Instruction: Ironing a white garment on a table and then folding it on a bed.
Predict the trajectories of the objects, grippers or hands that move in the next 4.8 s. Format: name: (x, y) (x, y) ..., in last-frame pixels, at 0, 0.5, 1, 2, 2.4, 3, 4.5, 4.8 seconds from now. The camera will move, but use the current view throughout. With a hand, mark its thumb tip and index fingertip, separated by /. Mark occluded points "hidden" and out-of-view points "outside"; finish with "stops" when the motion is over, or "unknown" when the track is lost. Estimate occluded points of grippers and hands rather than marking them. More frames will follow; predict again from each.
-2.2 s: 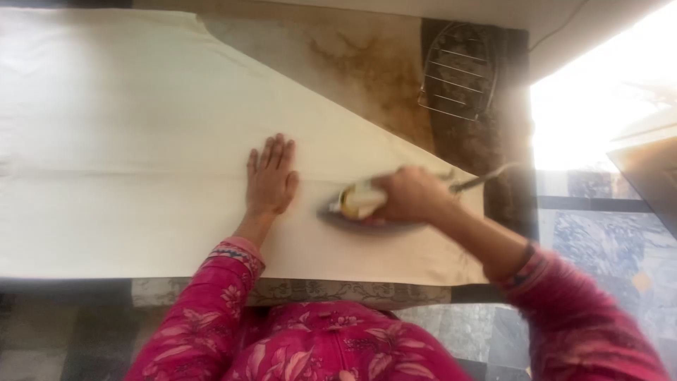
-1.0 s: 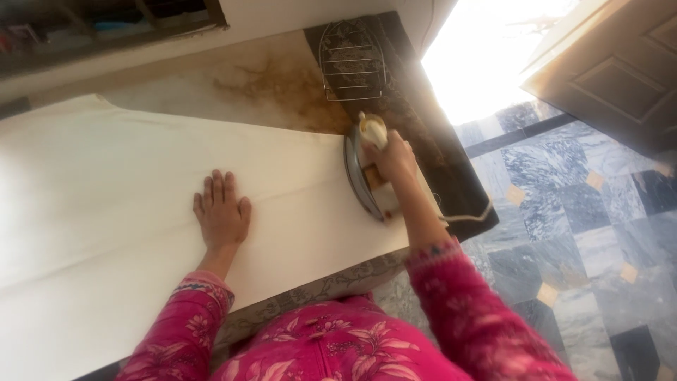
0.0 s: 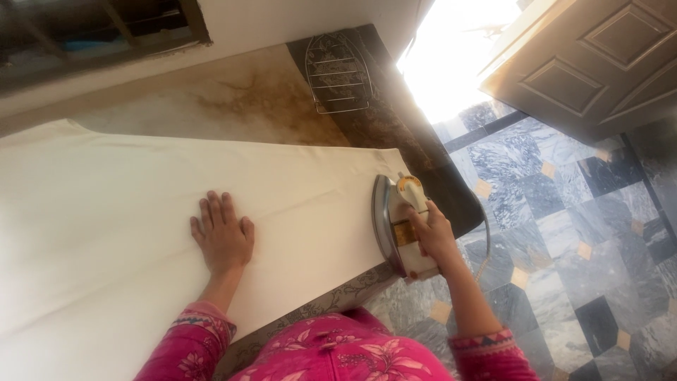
cream electric iron: (403, 228) (379, 185) (408, 238) (375, 224) (402, 267) (391, 203) (360, 258) (345, 264)
left hand: (244, 221)/(224, 195) (249, 221)/(229, 197) (247, 220)/(226, 195) (247, 222)/(226, 197) (246, 223)/(225, 199) (248, 223)/(229, 199) (214, 312)/(173, 304) (205, 320)/(162, 316)
right hand: (410, 211)/(415, 209) (380, 161)/(383, 167) (408, 235)/(411, 230) (383, 223)/(379, 214) (405, 273)/(400, 250) (385, 188)/(389, 189) (372, 272)/(360, 259) (350, 280)/(355, 262)

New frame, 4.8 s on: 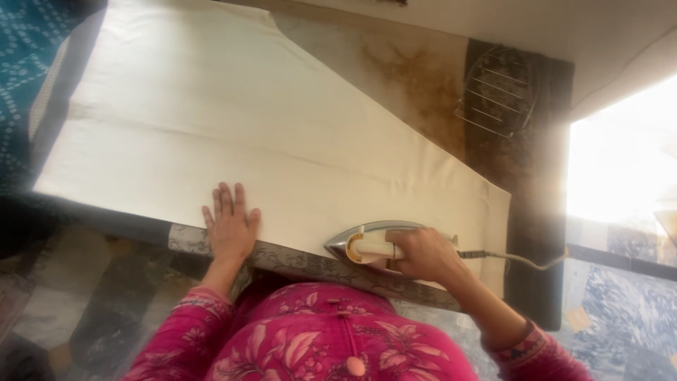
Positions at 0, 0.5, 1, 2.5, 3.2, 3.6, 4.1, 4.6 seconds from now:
cream electric iron: (386, 248) (288, 236) (210, 226) (64, 189) (156, 210) (83, 148) (165, 210) (348, 252)
left hand: (257, 209)/(235, 184) (195, 204)/(167, 183) (90, 209)/(78, 206) (35, 206)/(29, 203) (75, 172)/(46, 152) (78, 175)/(51, 153) (70, 176)/(43, 153) (161, 165)/(139, 144)
right hand: (380, 262)/(395, 253) (289, 238)/(292, 220) (217, 220)/(215, 202) (61, 175)/(62, 171) (161, 203)/(167, 185) (78, 129)/(81, 119) (168, 199)/(168, 200) (360, 252)/(376, 234)

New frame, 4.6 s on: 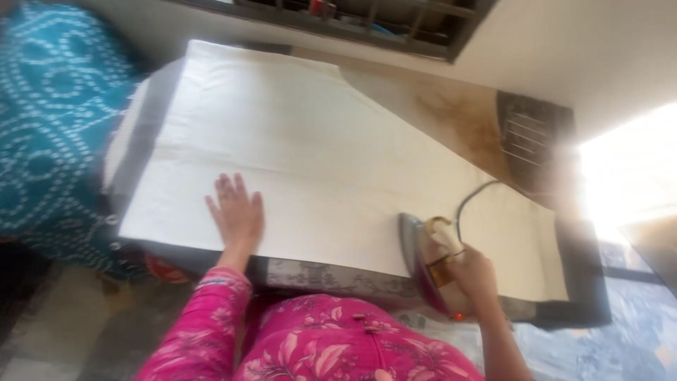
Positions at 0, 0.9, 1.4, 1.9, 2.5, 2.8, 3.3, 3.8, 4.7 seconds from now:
cream electric iron: (434, 265) (510, 253) (473, 256) (476, 173) (439, 272) (421, 248) (359, 221) (298, 212) (390, 252)
left hand: (258, 192)/(233, 172) (255, 196)/(246, 186) (311, 226)/(296, 203) (318, 240)/(304, 220) (230, 225)/(200, 205) (193, 229)/(162, 214) (188, 231)/(161, 217) (189, 233)/(161, 220) (337, 214)/(319, 189)
right hand: (449, 262)/(458, 245) (518, 255)/(523, 243) (493, 254)/(493, 248) (489, 171)/(494, 165) (452, 278)/(450, 257) (439, 246)/(433, 232) (378, 212)/(367, 202) (313, 202)/(306, 193) (394, 242)/(402, 237)

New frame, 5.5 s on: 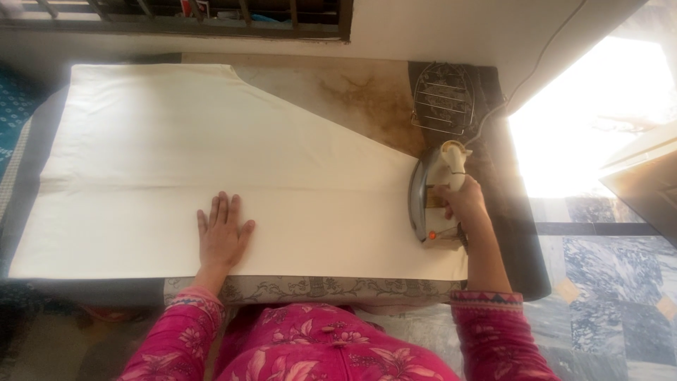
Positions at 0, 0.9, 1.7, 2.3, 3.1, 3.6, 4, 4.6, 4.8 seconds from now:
cream electric iron: (437, 199) (372, 181) (333, 227) (277, 145) (255, 197) (209, 147) (202, 78) (199, 171) (182, 192)
left hand: (251, 221)/(233, 194) (253, 225)/(233, 197) (237, 224)/(217, 201) (185, 237)/(158, 218) (178, 238)/(155, 222) (160, 231)/(133, 215) (168, 233)/(140, 218) (157, 240)/(131, 225) (131, 241)/(102, 227)
right hand: (439, 187)/(444, 189) (381, 173)/(383, 161) (346, 223)/(339, 214) (292, 131)/(288, 123) (269, 182)/(262, 176) (221, 134)/(224, 129) (208, 55)/(212, 53) (212, 161)/(206, 157) (190, 177)/(187, 175)

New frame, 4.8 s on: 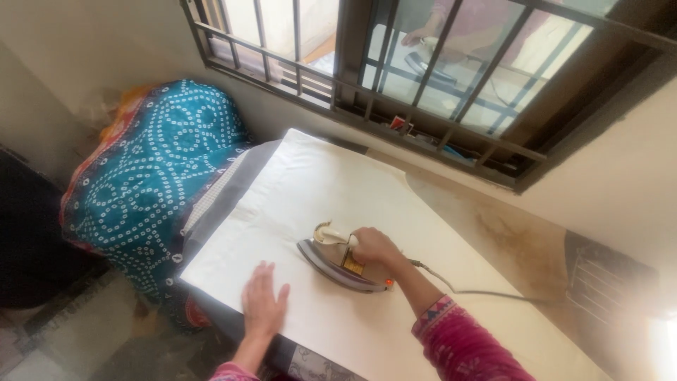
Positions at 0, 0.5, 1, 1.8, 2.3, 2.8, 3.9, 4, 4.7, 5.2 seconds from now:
cream electric iron: (345, 261) (331, 179) (330, 158) (290, 206) (325, 172) (334, 152) (278, 234) (284, 245) (286, 252) (317, 293)
left hand: (287, 284)/(271, 261) (254, 274)/(238, 254) (255, 273)/(238, 254) (254, 272)/(237, 255) (255, 273)/(238, 253) (257, 271)/(240, 254) (254, 272)/(238, 255) (253, 273)/(238, 256) (253, 272)/(239, 256) (266, 270)/(252, 255)
right hand: (359, 253)/(353, 248) (340, 168)/(339, 168) (335, 148)/(335, 152) (299, 195)/(297, 191) (333, 160)/(331, 156) (343, 143)/(344, 142) (268, 228)/(279, 231) (277, 238)/(285, 241) (270, 241)/(283, 250) (307, 285)/(317, 288)

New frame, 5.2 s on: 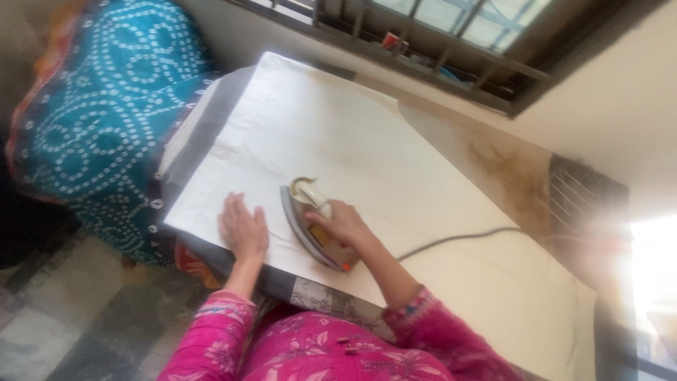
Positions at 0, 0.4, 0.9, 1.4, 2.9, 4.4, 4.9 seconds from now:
cream electric iron: (315, 225) (449, 288) (565, 317) (502, 338) (511, 160) stops
white garment: (344, 206) (344, 206) (344, 206) (344, 206) (344, 206) (319, 221) (326, 202)
left hand: (259, 206)/(241, 192) (363, 232)/(354, 201) (369, 238)/(360, 203) (368, 238)/(361, 204) (230, 218)/(221, 212) outside (335, 58)/(310, 54)
right hand: (305, 217)/(315, 220) (460, 270)/(468, 286) (596, 301)/(591, 321) (535, 347)/(534, 335) (570, 274)/(595, 263) unknown

